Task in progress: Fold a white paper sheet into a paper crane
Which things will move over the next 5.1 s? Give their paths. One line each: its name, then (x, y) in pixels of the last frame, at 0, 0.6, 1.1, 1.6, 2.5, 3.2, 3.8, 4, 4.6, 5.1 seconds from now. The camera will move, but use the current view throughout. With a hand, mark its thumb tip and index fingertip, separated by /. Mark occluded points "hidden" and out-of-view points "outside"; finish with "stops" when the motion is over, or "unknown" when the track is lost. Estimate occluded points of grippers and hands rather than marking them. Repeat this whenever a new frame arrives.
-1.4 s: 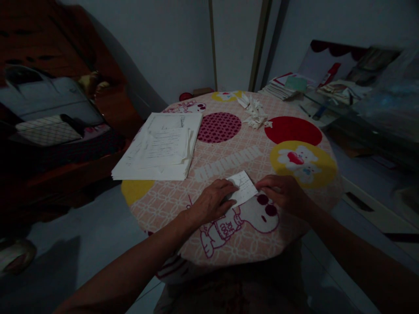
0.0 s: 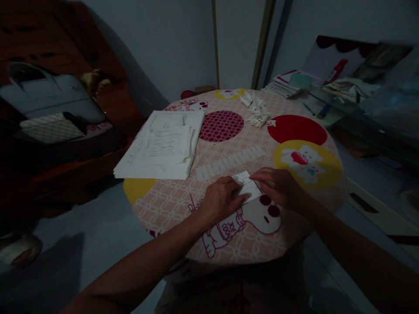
left hand: (246, 197)/(242, 192) (245, 206)/(242, 197) (245, 206)/(246, 193) (248, 208)/(244, 195) (231, 203)/(236, 199) (233, 195)/(232, 201) (233, 195)/(230, 199) (232, 195)/(230, 199) (234, 197)/(239, 192) (236, 201)/(244, 198)
right hand: (260, 183)/(249, 182) (264, 195)/(253, 193) (264, 190)/(254, 190) (260, 187)/(248, 185) (250, 198)/(253, 204) (250, 193)/(255, 198) (249, 192)/(253, 197) stops

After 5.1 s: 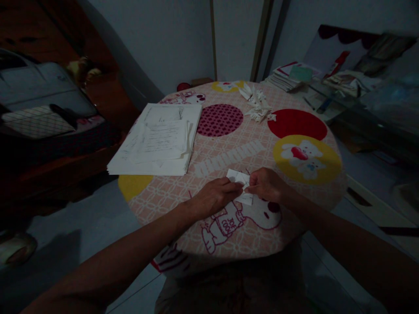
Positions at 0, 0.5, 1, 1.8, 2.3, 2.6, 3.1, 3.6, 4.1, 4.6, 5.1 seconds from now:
left hand: (235, 197)/(243, 194) (229, 191)/(241, 191) (218, 193)/(233, 194) (226, 202)/(233, 194) (228, 201)/(234, 195) (229, 197)/(234, 196) (228, 193)/(232, 195) (224, 195)/(229, 190) (228, 196)/(239, 196) (220, 204)/(228, 200) (222, 200)/(234, 190)
right hand: (248, 189)/(253, 191) (248, 188)/(245, 185) (247, 191)/(246, 185) (246, 193)/(249, 197) (245, 189)/(249, 195) (244, 189)/(250, 195) (245, 189)/(249, 195) (245, 188)/(248, 194) stops

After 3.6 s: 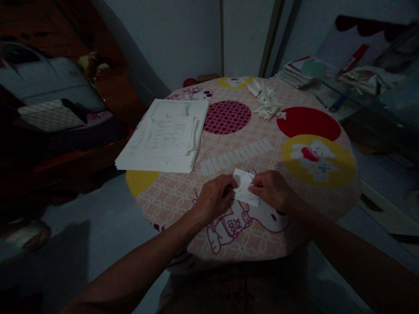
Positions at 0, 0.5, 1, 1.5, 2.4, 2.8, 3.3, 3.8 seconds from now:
left hand: (230, 194)/(235, 189) (234, 195)/(246, 195) (226, 203)/(234, 200) (228, 199)/(242, 190) (231, 206)/(243, 198) (234, 200)/(242, 189) (243, 199)/(244, 200) (242, 190)/(241, 190)
right hand: (252, 188)/(255, 194) (252, 188)/(254, 191) (252, 187)/(254, 191) (252, 188)/(254, 191) (258, 189)/(259, 188) (258, 194)/(258, 197) (258, 195)/(261, 202) (257, 191)/(262, 199)

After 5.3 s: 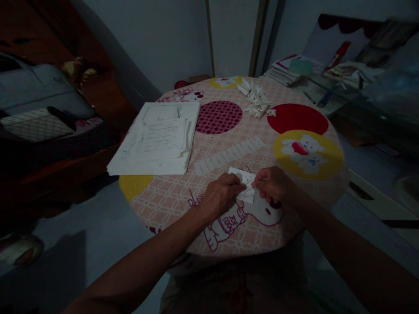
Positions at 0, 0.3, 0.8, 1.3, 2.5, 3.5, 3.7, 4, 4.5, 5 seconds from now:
folded white paper square: (244, 185) (244, 184) (244, 184) (240, 184) (229, 180) (219, 200) stops
left hand: (237, 191)/(246, 190) (237, 191)/(245, 189) (238, 191)/(245, 189) (233, 202)/(239, 196) (222, 175)/(221, 171) (213, 201)/(217, 197) (215, 199)/(214, 199) stops
right hand: (253, 184)/(255, 189) (251, 189)/(254, 190) (257, 187)/(255, 185) (246, 191)/(249, 189) (246, 184)/(245, 182) (233, 208)/(228, 210) (237, 212)/(232, 209) (236, 209)/(236, 214) stops

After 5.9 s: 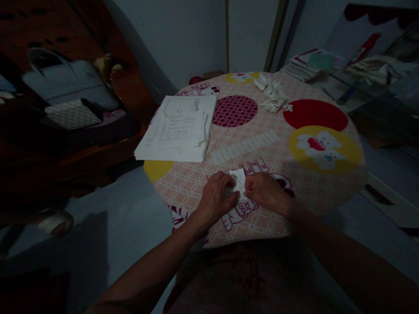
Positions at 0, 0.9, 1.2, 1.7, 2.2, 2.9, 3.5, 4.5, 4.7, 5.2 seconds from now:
folded white paper square: (238, 184) (235, 186) (237, 186) (234, 186) (239, 181) (235, 180) (235, 179) (235, 176) stops
left hand: (236, 194)/(235, 188) (220, 191)/(235, 188) (222, 190)/(236, 187) (221, 190)/(229, 178) (224, 190)/(230, 173) (224, 194)/(236, 188) (226, 196)/(231, 191) (224, 184)/(223, 187) (222, 184)/(223, 187) (224, 183)/(225, 173)
right hand: (250, 192)/(249, 195) (248, 195)/(250, 196) (257, 197)/(258, 198) (246, 188)/(252, 195) (248, 169)/(247, 166) (241, 190)/(242, 196) (244, 196)/(241, 199) (245, 187)/(245, 193) (244, 186)/(245, 192) (244, 187)/(245, 189)

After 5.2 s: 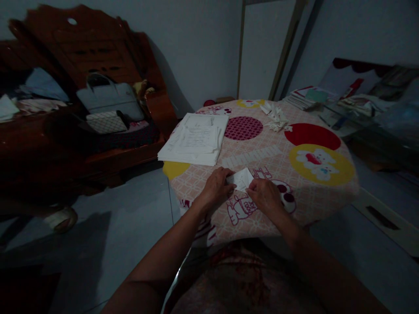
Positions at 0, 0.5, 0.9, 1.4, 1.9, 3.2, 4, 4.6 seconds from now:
folded white paper square: (241, 179) (248, 171) (260, 165) (265, 166) (265, 166) (280, 180) (276, 175) (272, 176)
left hand: (232, 185)/(234, 177) (245, 182)/(238, 173) (259, 179)/(253, 170) (263, 180)/(257, 171) (265, 181)/(261, 184) (263, 172)/(266, 177) (273, 188)/(266, 172) (261, 183)/(258, 169)
right hand: (250, 189)/(250, 192) (270, 177)/(269, 178) (271, 178)/(267, 184) (266, 177)/(265, 184) (267, 177)/(265, 187) (288, 169)/(288, 183) (287, 168)/(286, 183) (284, 168)/(286, 183)

